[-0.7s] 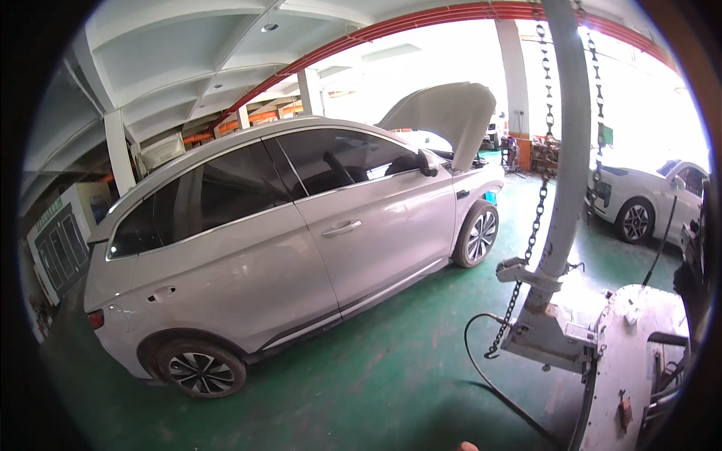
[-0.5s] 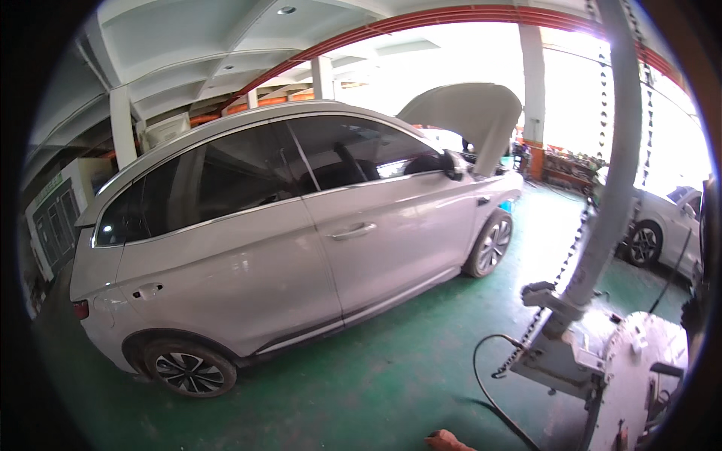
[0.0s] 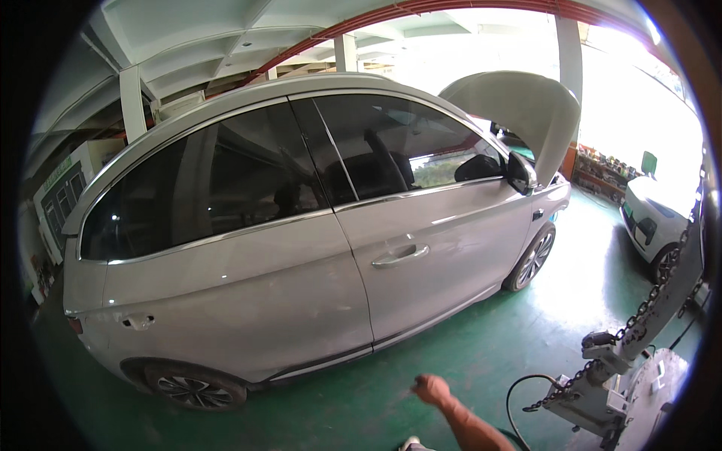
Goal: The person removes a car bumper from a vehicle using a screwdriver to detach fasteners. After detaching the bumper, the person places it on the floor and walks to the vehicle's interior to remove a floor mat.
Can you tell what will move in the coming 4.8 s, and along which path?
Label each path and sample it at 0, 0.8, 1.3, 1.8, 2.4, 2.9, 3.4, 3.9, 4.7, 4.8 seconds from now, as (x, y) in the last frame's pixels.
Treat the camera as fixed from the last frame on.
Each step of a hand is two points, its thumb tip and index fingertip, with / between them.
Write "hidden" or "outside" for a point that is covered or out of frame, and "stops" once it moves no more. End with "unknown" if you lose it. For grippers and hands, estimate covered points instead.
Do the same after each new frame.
silver front passenger car door: (434, 231) (434, 232) (527, 246) (556, 278) (555, 288) (547, 269) stops
left hand: outside (295, 422)/(296, 426) (363, 387)/(362, 391) (357, 357)/(354, 357) (349, 369)/(346, 372) (385, 347)/(381, 350) (423, 309)/(418, 315) (399, 306)/(395, 309) (415, 246)/(411, 256) (413, 242)/(410, 253)
right hand: (413, 392)/(415, 384) (404, 270)/(404, 270) (518, 293)/(515, 290) (538, 349)/(540, 333) (571, 394)/(572, 396) (566, 416)/(567, 420) (547, 399)/(549, 405) (537, 394)/(540, 399) outside outside

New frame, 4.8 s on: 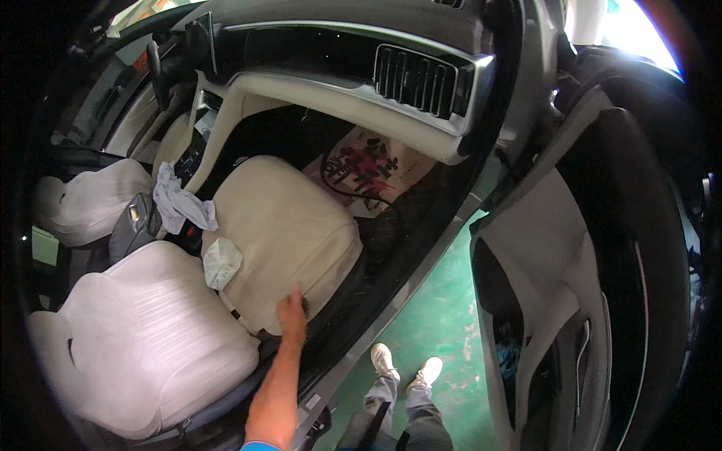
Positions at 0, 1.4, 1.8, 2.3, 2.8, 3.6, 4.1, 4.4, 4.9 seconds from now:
beige glove box lid: (361, 116) (429, 122) (472, 147) (443, 180) (433, 188) (478, 141) (447, 162) stops
left hand: (296, 285)/(303, 305) (317, 263)/(330, 278) (321, 276)/(334, 289) (297, 270)/(312, 288) (287, 269)/(302, 286) (313, 270)/(330, 287) (284, 285)/(297, 292) (315, 291)/(329, 306) (379, 298)/(386, 312)
right hand: outside (379, 149)/(394, 125) (402, 148)/(411, 136) (355, 177)/(368, 168) (343, 179)/(355, 170) (383, 148)/(392, 137) (329, 294)/(330, 284) (448, 369)/(450, 360) (552, 369)/(565, 355)

